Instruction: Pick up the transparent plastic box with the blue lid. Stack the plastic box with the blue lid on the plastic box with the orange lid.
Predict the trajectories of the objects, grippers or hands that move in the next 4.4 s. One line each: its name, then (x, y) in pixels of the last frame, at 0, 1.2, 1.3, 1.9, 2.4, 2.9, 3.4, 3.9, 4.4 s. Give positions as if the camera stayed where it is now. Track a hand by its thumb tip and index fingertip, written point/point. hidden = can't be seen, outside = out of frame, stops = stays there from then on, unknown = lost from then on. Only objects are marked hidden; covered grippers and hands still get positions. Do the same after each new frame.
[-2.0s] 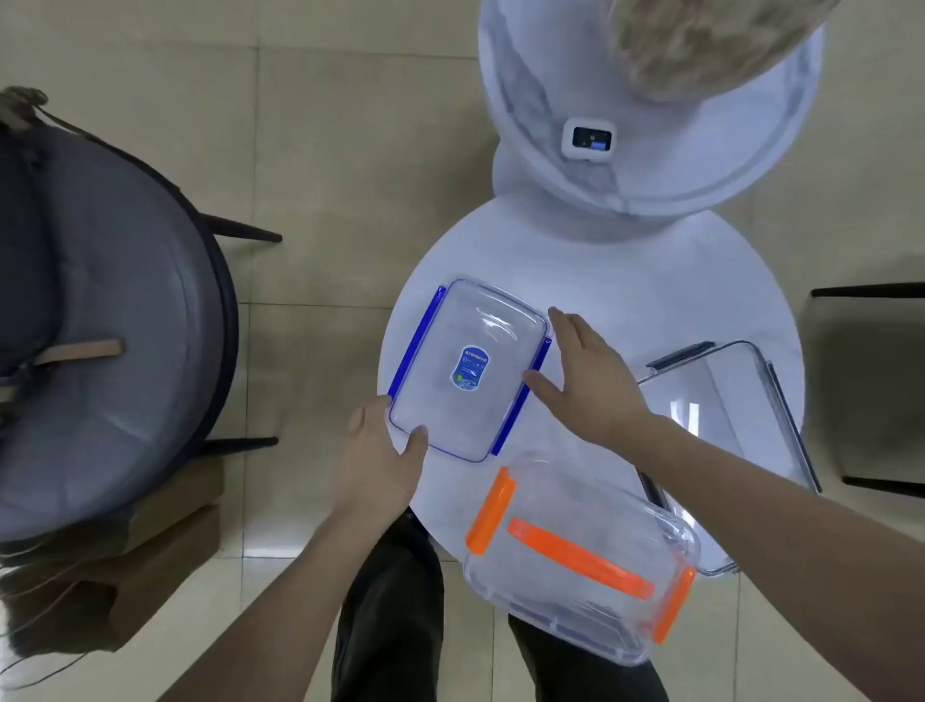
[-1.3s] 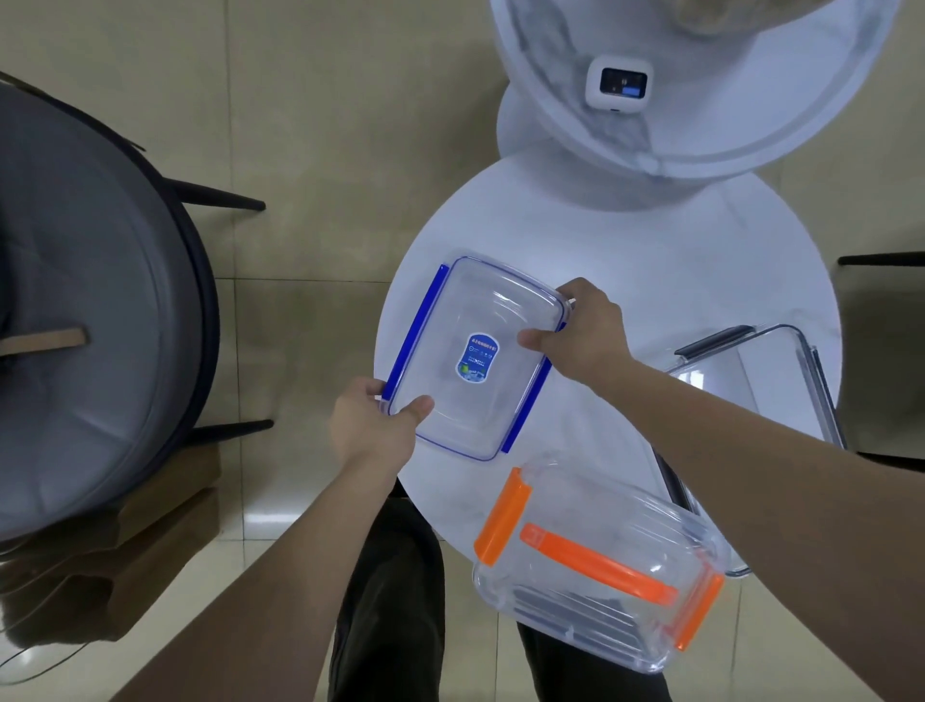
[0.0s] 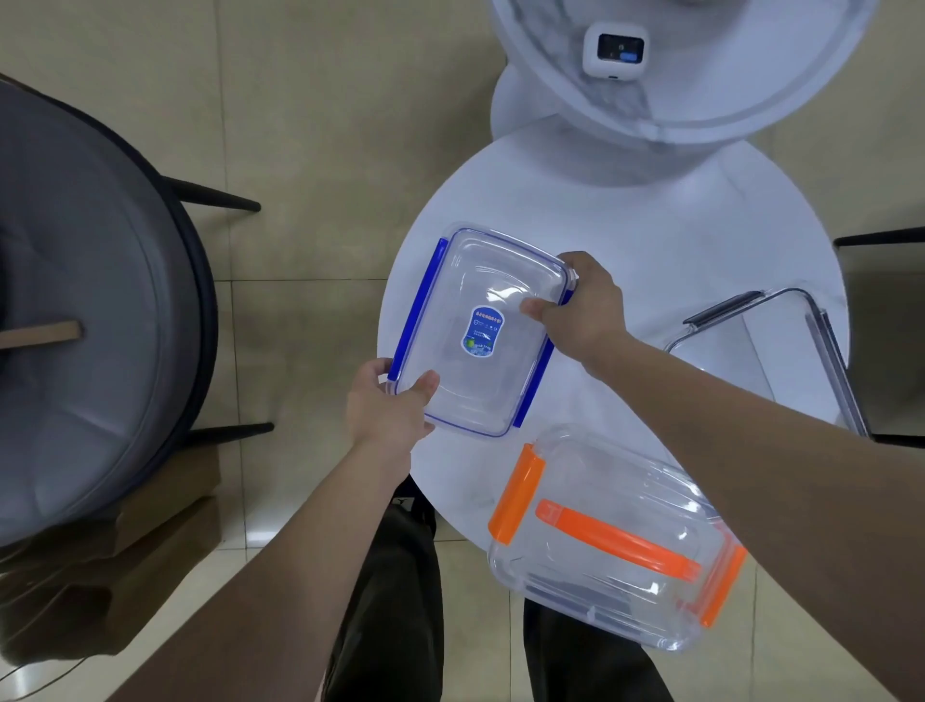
clear plastic box with blue-clip lid: (481, 331) (513, 314) (517, 322) (553, 367) (649, 472) (708, 570) (697, 611) (664, 600) (662, 579)
left hand: (436, 370)/(397, 360) (449, 376)/(418, 324) (449, 382)/(421, 329) (442, 394)/(437, 356) (529, 458)/(524, 405) (624, 555)/(588, 477) (611, 594)/(580, 525) (592, 583)/(567, 517) (604, 565)/(565, 495)
right hand: (522, 294)/(550, 262) (614, 320)/(648, 305) (614, 331)/(649, 319) (670, 351)/(661, 333) (800, 494)/(759, 446) (841, 603)/(802, 546) (828, 662)/(796, 616) (761, 640)/(744, 597) (756, 621)/(740, 579)

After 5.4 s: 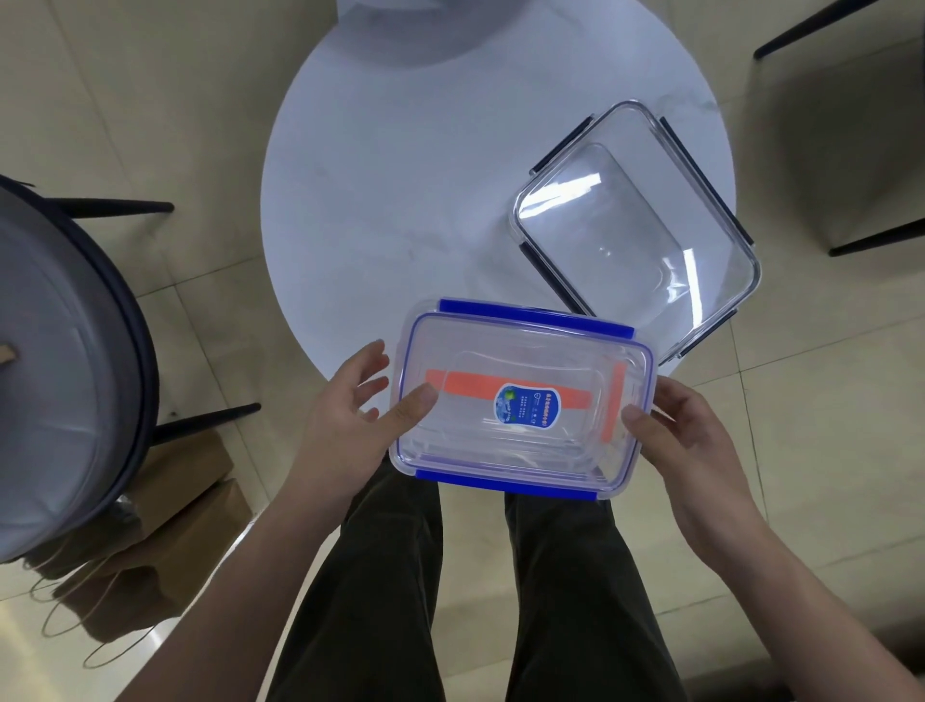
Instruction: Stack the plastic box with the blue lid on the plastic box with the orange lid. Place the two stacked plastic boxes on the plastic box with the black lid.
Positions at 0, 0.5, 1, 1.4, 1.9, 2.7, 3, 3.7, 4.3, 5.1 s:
clear plastic box with blue-clip lid: (523, 401) (524, 402) (523, 401) (520, 404) (511, 410) (619, 326) (689, 275) (770, 212) (799, 198) (801, 190)
clear plastic box with orange handle: (509, 392) (508, 394) (508, 393) (504, 397) (496, 401) (588, 324) (654, 282) (723, 222) (744, 210) (743, 203)
left hand: (440, 380)/(385, 333) (437, 395)/(390, 343) (431, 401)/(395, 347) (420, 410)/(409, 366) (395, 416)/(386, 370) (469, 295)/(466, 258) (586, 193)/(552, 190) (730, 44)/(671, 106) outside/(730, 71) outside/(742, 53)
right hand: (630, 412)/(639, 374) (608, 429)/(611, 386) (609, 430)/(606, 388) (606, 432)/(606, 391) (619, 456)/(612, 398) (812, 418)/(730, 339) (873, 367)/(798, 309) outside/(826, 284) outside/(826, 284) outside/(823, 278)

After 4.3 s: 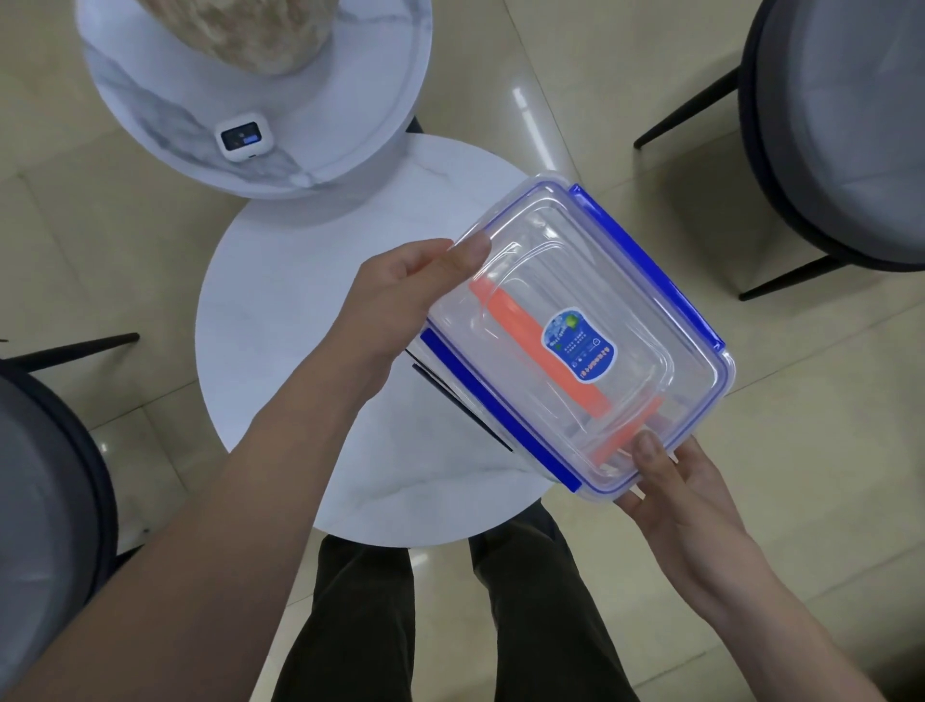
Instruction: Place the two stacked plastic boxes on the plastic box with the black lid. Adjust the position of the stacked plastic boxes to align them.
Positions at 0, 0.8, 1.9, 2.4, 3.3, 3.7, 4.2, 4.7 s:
clear plastic box with blue-clip lid: (574, 340) (566, 340) (568, 331) (578, 315) (584, 306) (584, 306) (584, 306) (594, 302)
clear plastic box with black-clip lid: (496, 398) (496, 398) (496, 398) (496, 398) (496, 398) (496, 398) (496, 398) (474, 376)
left hand: (483, 237)/(489, 268) (467, 249)/(479, 269) (462, 239)/(472, 274) (470, 219)/(473, 258) (366, 379)/(377, 392) (418, 399)/(416, 404) (450, 376)/(435, 378) (457, 372)/(439, 378)
right hand: (642, 455)/(618, 398) (643, 452)/(614, 394) (651, 428)/(612, 393) (665, 421)/(622, 387) (546, 508)/(529, 499) (480, 456)/(475, 452) (488, 411)/(479, 416) (492, 412)/(489, 411)

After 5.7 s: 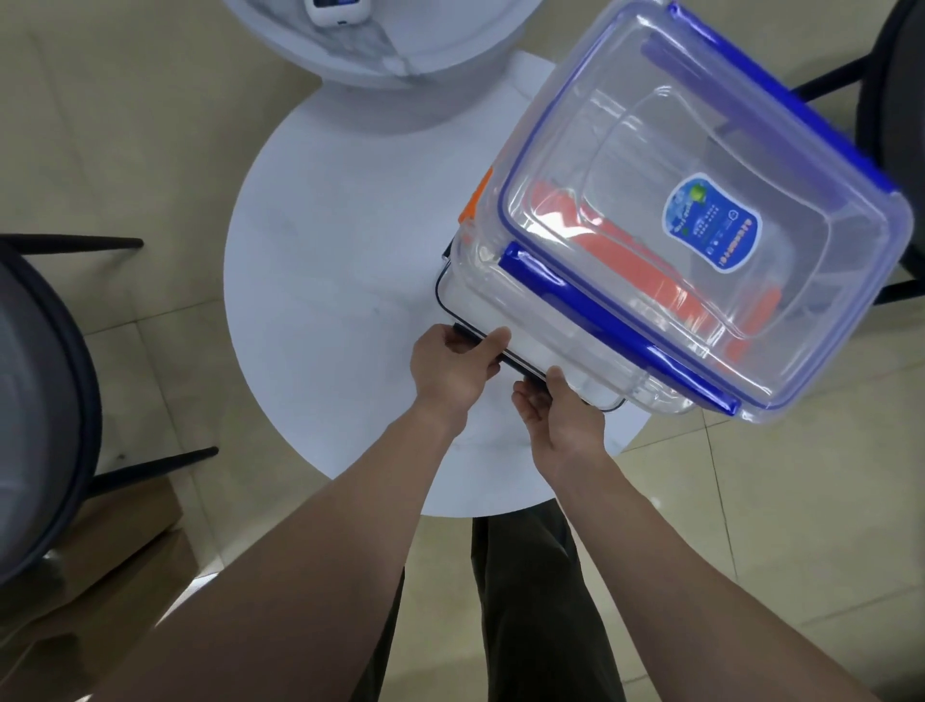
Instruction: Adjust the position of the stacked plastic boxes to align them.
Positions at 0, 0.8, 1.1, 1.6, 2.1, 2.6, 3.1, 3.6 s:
clear plastic box with blue-clip lid: (701, 214) (708, 184) (721, 154) (765, 23) outside outside outside outside
clear plastic box with orange handle: (617, 272) (627, 244) (634, 218) (668, 113) (702, 41) (722, 8) outside outside
clear plastic box with black-clip lid: (556, 308) (555, 276) (559, 249) (583, 160) (612, 91) (624, 62) (630, 59) (636, 61)
left hand: (503, 329)/(482, 335) (508, 310)/(489, 332) (513, 290)/(492, 315) (537, 219)/(512, 254) (558, 169)/(530, 208) (571, 144)/(540, 184) (573, 137)/(543, 171) (576, 137)/(538, 159)
right hand: (546, 367)/(543, 368) (547, 347)/(543, 361) (551, 329)/(545, 347) (580, 264)/(564, 285) (600, 215)/(588, 233) (605, 195)/(596, 212) (607, 187)/(596, 208) (600, 181)/(594, 218)

